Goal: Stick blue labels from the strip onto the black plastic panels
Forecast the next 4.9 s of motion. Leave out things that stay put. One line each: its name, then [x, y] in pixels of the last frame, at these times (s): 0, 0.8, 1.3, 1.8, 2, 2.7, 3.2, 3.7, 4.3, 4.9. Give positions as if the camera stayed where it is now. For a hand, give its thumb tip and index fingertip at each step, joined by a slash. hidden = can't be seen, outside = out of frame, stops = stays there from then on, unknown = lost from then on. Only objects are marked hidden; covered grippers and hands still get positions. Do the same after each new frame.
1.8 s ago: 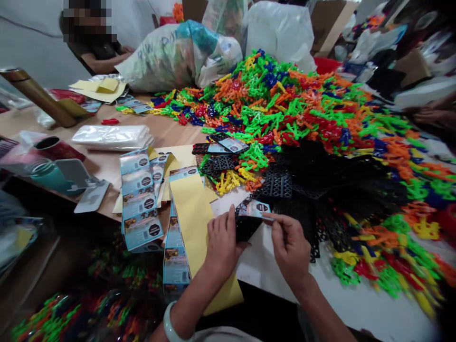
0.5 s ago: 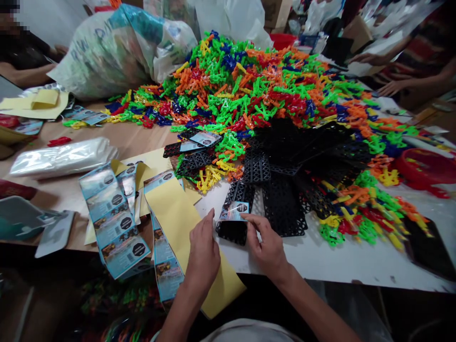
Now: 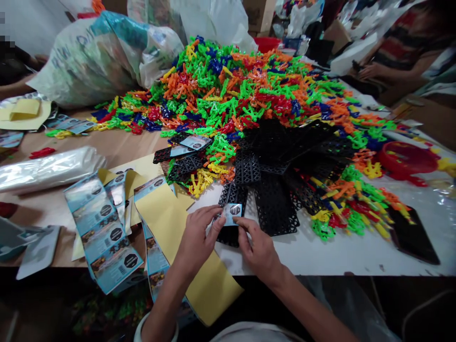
black perforated plastic panel: [230, 214] [230, 214] [230, 214] [230, 214] [230, 214] [229, 220] [215, 237] [205, 233] [214, 237] [213, 238]
blue label: [229, 215] [228, 214] [231, 214] [230, 216] [230, 216] [230, 215] [212, 239] [224, 248] [210, 244] [212, 242]
left hand: [222, 220]/[225, 211] [212, 216]/[215, 212] [227, 222]/[229, 213] [226, 214]/[230, 209] [224, 213]/[229, 208] [214, 216]/[217, 213] [201, 209]/[222, 212] [187, 219]/[207, 213] [189, 222]/[209, 212] [184, 226]/[214, 215]
right hand: [241, 231]/[234, 221] [243, 230]/[238, 220] [243, 231]/[237, 221] [237, 235]/[230, 227] [237, 236]/[228, 227] [250, 224]/[242, 217] [243, 254]/[232, 249] [261, 264]/[249, 262] [242, 257]/[231, 253] [243, 253]/[232, 249]

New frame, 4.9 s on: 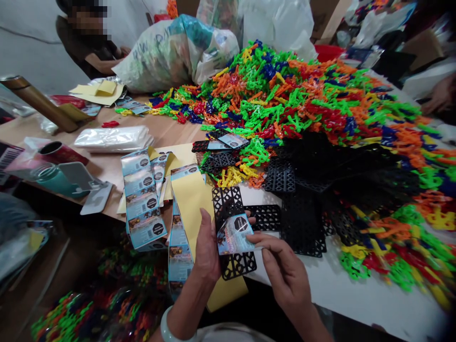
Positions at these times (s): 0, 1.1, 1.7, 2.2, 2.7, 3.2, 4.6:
black perforated plastic panel: [234, 233] [228, 232] [222, 220] [227, 225] [216, 212] [245, 150] [245, 150]
blue label: [236, 235] [232, 240] [228, 232] [227, 242] [224, 219] [244, 157] [244, 157]
yellow backing paper strip: [195, 228] [195, 228] [195, 228] [195, 228] [195, 228] [195, 228] [209, 267]
left hand: [214, 212]/[242, 211] [227, 214]/[237, 208] [214, 207]/[229, 201] [214, 212]/[231, 212] [194, 197]/[223, 196] [178, 192]/[170, 189] [210, 212]/[216, 205]
right hand: [265, 255]/[256, 247] [263, 254]/[256, 254] [214, 330]/[216, 264] [221, 256]/[232, 213] [245, 246]/[229, 230] [224, 206]/[223, 186] [219, 206]/[213, 200]

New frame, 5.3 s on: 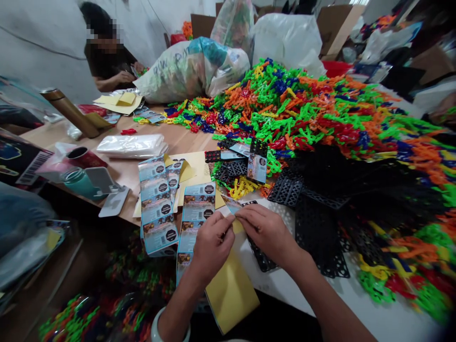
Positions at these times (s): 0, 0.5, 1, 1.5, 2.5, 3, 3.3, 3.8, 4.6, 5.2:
black perforated plastic panel: [260, 242] [260, 242] [260, 242] [260, 242] [260, 242] [260, 242] [260, 242] [260, 242] [260, 242] [264, 229]
blue label: [232, 202] [232, 203] [247, 200] [266, 214] [268, 242] [269, 241] [268, 242] [271, 243] [265, 240] [269, 235]
yellow backing paper strip: [228, 278] [228, 277] [225, 269] [209, 251] [209, 246] stops
left hand: [231, 226]/[239, 223] [232, 226]/[241, 223] [219, 217]/[226, 212] [187, 200]/[176, 188] [267, 258]/[272, 241] [269, 254]/[269, 235] [267, 251]/[268, 234] [267, 252]/[269, 235] [268, 256]/[257, 225] [236, 236]/[229, 212]
right hand: [242, 219]/[234, 217] [244, 218]/[234, 218] [259, 200]/[258, 200] [292, 228]/[283, 222] [295, 259]/[282, 254] [294, 259]/[280, 254] [295, 263]/[276, 252] [298, 258]/[283, 248] [276, 242]/[274, 226] [283, 247]/[275, 217]

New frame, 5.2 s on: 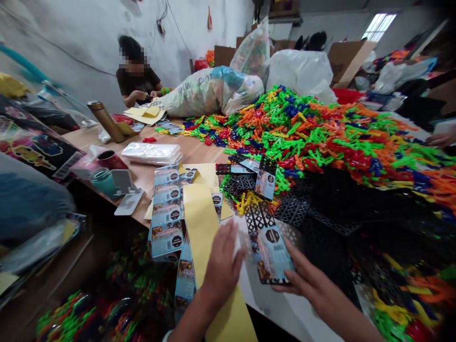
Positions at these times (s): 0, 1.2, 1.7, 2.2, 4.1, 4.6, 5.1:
black perforated plastic panel: [269, 243] [275, 170] stops
blue label: [274, 253] [276, 172] stops
yellow backing paper strip: [209, 261] [258, 249] [236, 254] outside hidden hidden hidden
strip of blue labels: [186, 271] [186, 271] [186, 271] [186, 271] [186, 271] [198, 257] [207, 247]
left hand: [241, 248]/[235, 224] [259, 263]/[251, 238] [277, 273]/[272, 259] outside [238, 235]/[222, 217] unknown

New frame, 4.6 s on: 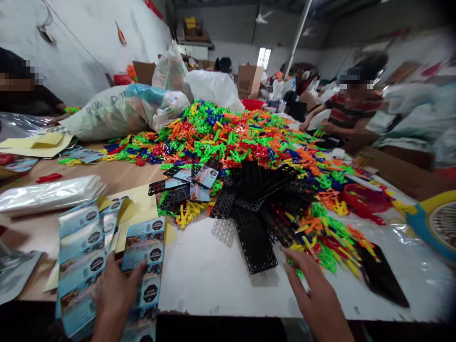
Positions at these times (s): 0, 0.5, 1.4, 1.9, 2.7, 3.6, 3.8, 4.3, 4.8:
strip of blue labels: [132, 290] [143, 282] [142, 310] [153, 278] [163, 263] [152, 262] stops
black perforated plastic panel: hidden hidden [213, 263] [200, 282] stops
right hand: [289, 270]/[284, 254] [243, 182]/[250, 177] [218, 223]/[213, 221] [173, 269]/[176, 245] [163, 292]/[155, 289] [162, 294]/[154, 303] [163, 293]/[153, 298] [164, 292]/[157, 301] [165, 293]/[157, 301]

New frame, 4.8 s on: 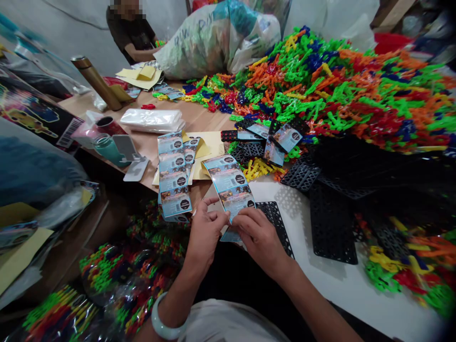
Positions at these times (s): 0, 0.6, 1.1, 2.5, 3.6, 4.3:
strip of blue labels: [232, 195] [233, 197] [221, 187] [214, 202] stops
blue label: hidden [238, 234] [269, 225] [272, 222] stops
left hand: [232, 210]/[220, 200] [233, 209]/[221, 198] [210, 200]/[206, 189] [254, 230]/[266, 217] [264, 234]/[270, 225] [266, 248]/[277, 232]
right hand: [238, 224]/[232, 227] [239, 222]/[232, 221] [297, 227]/[296, 227] [279, 204]/[281, 208] [277, 221]/[271, 205] [290, 267]/[275, 247]

